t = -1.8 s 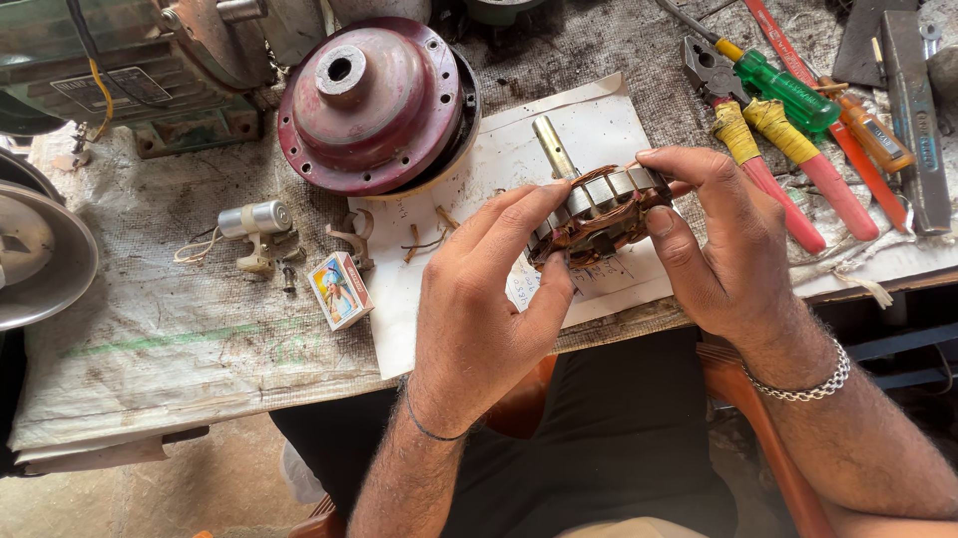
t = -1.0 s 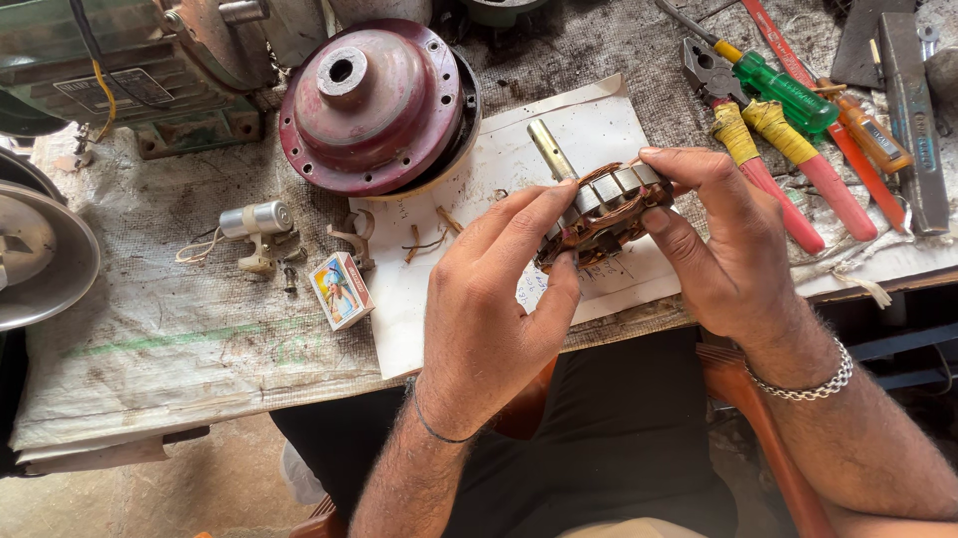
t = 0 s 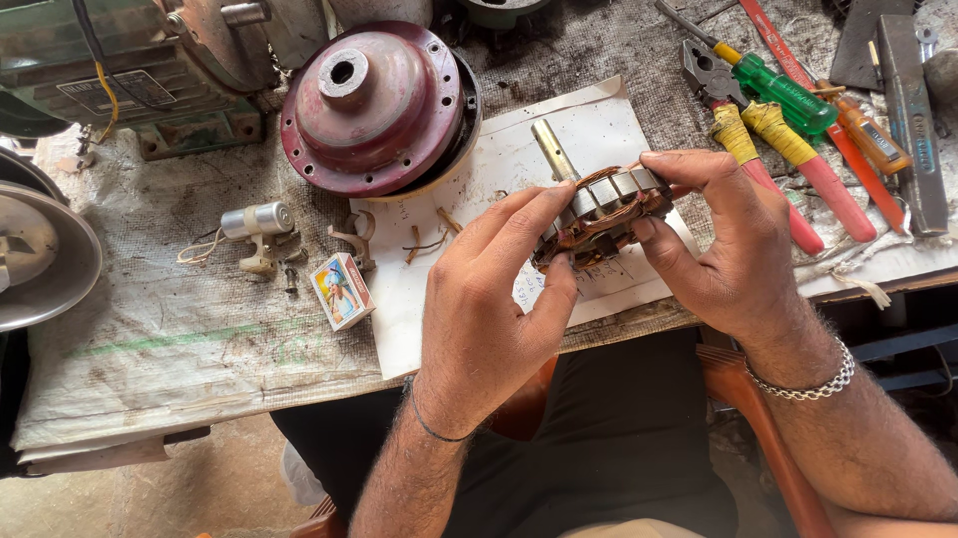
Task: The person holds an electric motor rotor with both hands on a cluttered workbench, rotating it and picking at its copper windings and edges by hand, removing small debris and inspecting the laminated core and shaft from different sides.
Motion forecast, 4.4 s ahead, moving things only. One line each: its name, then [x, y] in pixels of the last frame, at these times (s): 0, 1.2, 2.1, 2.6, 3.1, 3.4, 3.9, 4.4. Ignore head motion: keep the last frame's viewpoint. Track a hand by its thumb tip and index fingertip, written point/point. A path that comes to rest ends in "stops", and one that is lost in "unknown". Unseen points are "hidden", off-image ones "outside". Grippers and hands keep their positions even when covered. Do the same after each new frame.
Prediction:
left hand: [560, 262]/[564, 183] [560, 269]/[570, 196] [569, 276]/[583, 199] [559, 271]/[571, 195] [560, 272]/[573, 196] [561, 273]/[574, 196] [566, 271]/[578, 194] [561, 273]/[558, 200]
right hand: [638, 223]/[656, 162] [645, 218]/[663, 173] [654, 214]/[677, 167] [672, 210]/[668, 164] [657, 218]/[666, 165] stops

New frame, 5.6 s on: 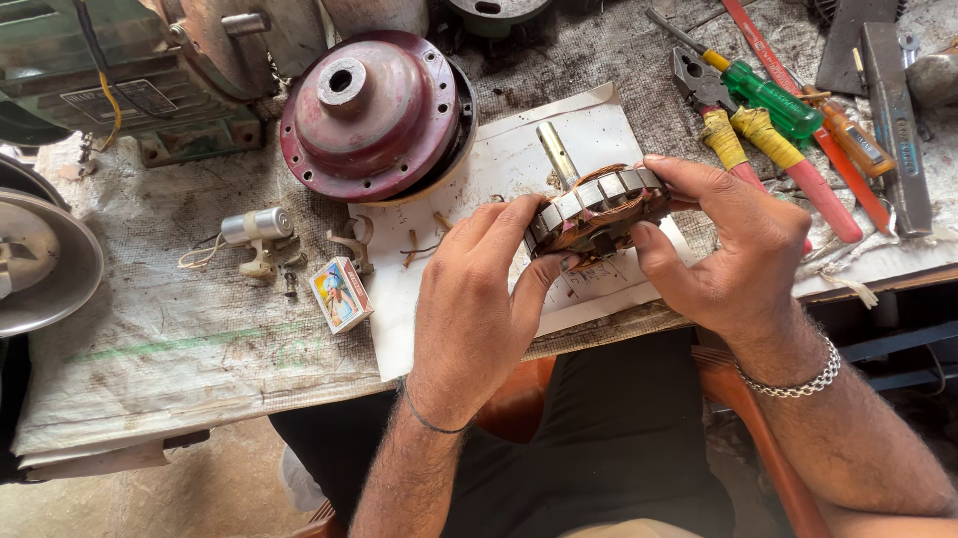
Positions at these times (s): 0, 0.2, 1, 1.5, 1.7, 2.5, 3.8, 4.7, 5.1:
left hand: [563, 263]/[539, 201] [565, 261]/[540, 198] [578, 265]/[547, 195] [575, 255]/[548, 193] [579, 252]/[550, 195] [557, 255]/[545, 186] [555, 265]/[550, 187] [551, 257]/[548, 182] [553, 259]/[549, 237]
right hand: [644, 216]/[656, 160] [631, 219]/[657, 159] [628, 229]/[656, 168] [618, 226]/[652, 169] [616, 230]/[653, 170] [619, 226]/[654, 168] [617, 228]/[653, 168] [619, 223]/[654, 166] [619, 219]/[654, 166]

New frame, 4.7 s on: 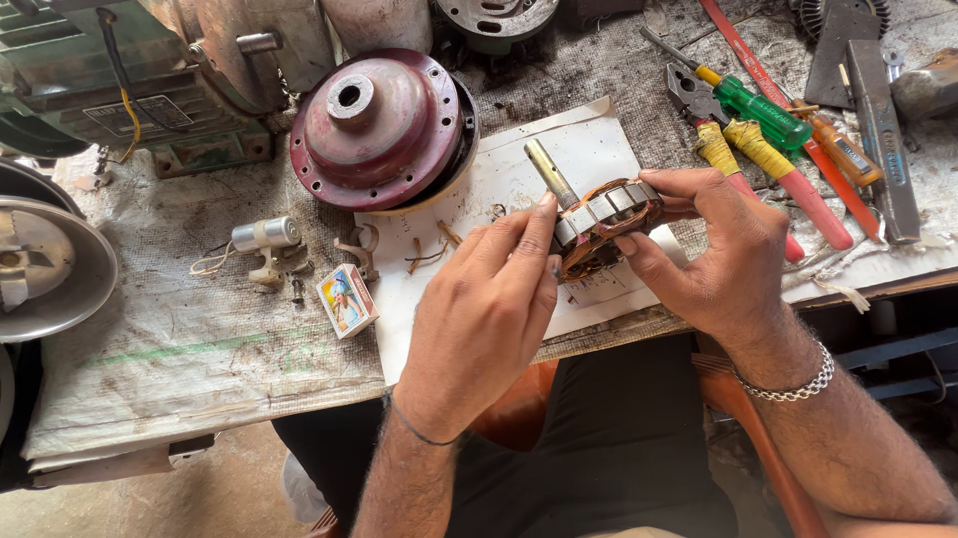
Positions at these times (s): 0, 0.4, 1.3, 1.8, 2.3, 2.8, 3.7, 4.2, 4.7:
left hand: [551, 264]/[548, 191] [553, 266]/[549, 245] [556, 266]/[543, 252] [556, 267]/[546, 254] [556, 261]/[546, 244] [556, 263]/[545, 245] [554, 270]/[546, 245] [553, 264]/[543, 246] [553, 274]/[533, 207]

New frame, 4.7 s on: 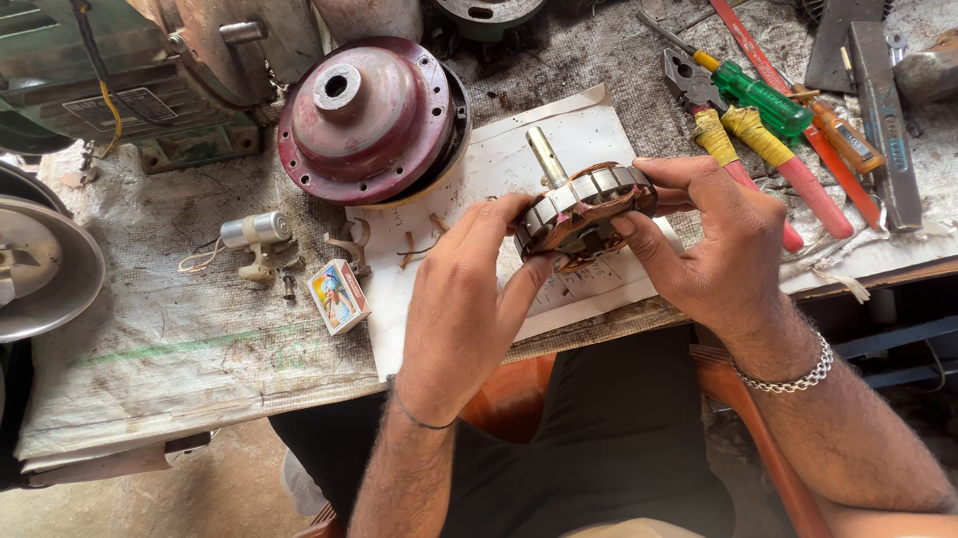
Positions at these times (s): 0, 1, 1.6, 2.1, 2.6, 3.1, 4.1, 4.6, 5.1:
motor rotor with copper windings and shaft: [585, 214] [571, 228] [571, 226] [572, 229] [556, 213] stops
left hand: [549, 267]/[527, 199] [585, 256]/[559, 183] [588, 256]/[563, 180] [575, 247]/[555, 165] [535, 220]/[514, 152] [506, 220]/[493, 204] [553, 249]/[481, 227] [582, 260]/[502, 222] [598, 279]/[551, 231]
right hand: [613, 217]/[648, 167] [618, 229]/[625, 215] [637, 219]/[626, 209] [629, 172]/[640, 169] [604, 193]/[606, 170] [587, 208]/[608, 161] [579, 218]/[599, 153] [596, 200]/[612, 155] [630, 289]/[677, 224]

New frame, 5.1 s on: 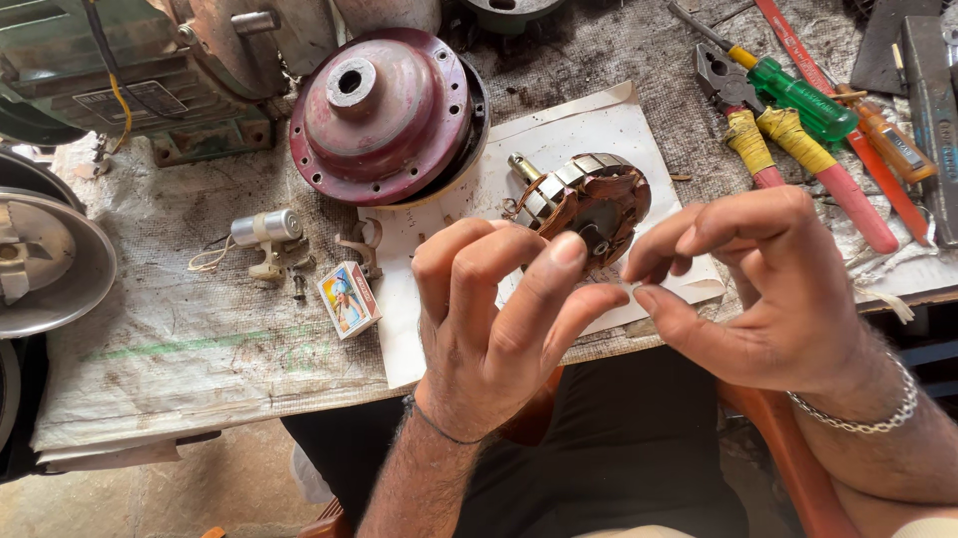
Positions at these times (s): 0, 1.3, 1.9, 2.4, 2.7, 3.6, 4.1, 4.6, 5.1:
left hand: [618, 288]/[572, 243] [591, 294]/[637, 269] [593, 288]/[616, 257] [586, 291]/[626, 302] [607, 308]/[658, 315] [593, 340]/[649, 416] [590, 338]/[593, 356] [606, 373]/[608, 363] [601, 377]/[595, 352]
right hand: [650, 298]/[705, 234] [606, 326]/[642, 291] [593, 308]/[669, 337] [631, 312]/[691, 271] [621, 345]/[669, 287] [696, 318]/[706, 303] [651, 345]/[725, 290] [667, 363]/[720, 288] [634, 360]/[678, 303]

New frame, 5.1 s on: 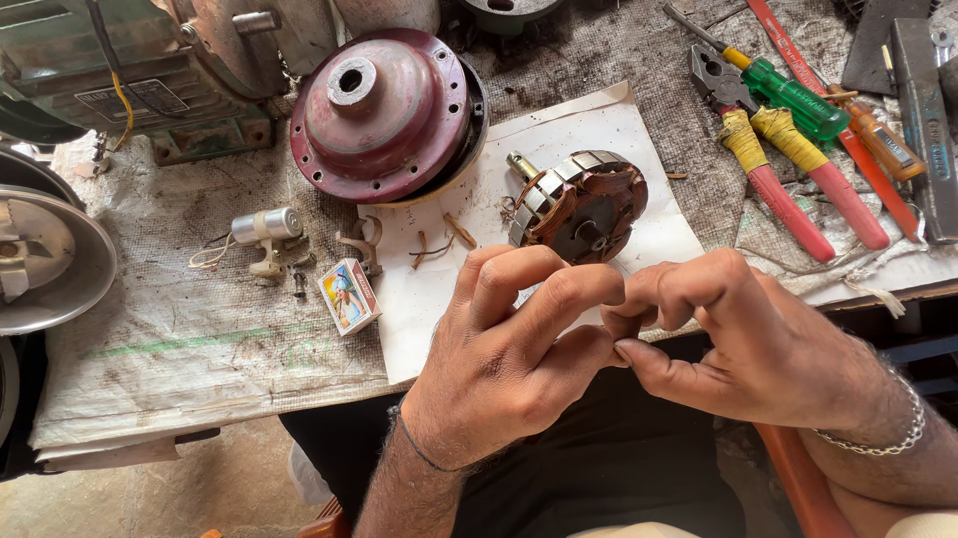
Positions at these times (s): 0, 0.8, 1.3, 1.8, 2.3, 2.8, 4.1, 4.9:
motor rotor with copper windings and shaft: [578, 214] [579, 216] [587, 211] [581, 208] [595, 216] [601, 218] [583, 221] [596, 225]
left hand: [599, 372]/[593, 347] [569, 255]/[523, 219] [562, 238]/[547, 190] [583, 251]/[564, 201] [596, 262]/[581, 207] [597, 267]/[590, 214] [537, 224]/[533, 208] [557, 240]/[549, 218]
right hand: [632, 357]/[675, 300] [617, 207]/[636, 160] [600, 223]/[636, 191] [607, 217]/[624, 196] [621, 206]/[638, 203] [643, 195]/[665, 187] [634, 190]/[646, 187] [657, 184]/[673, 187]

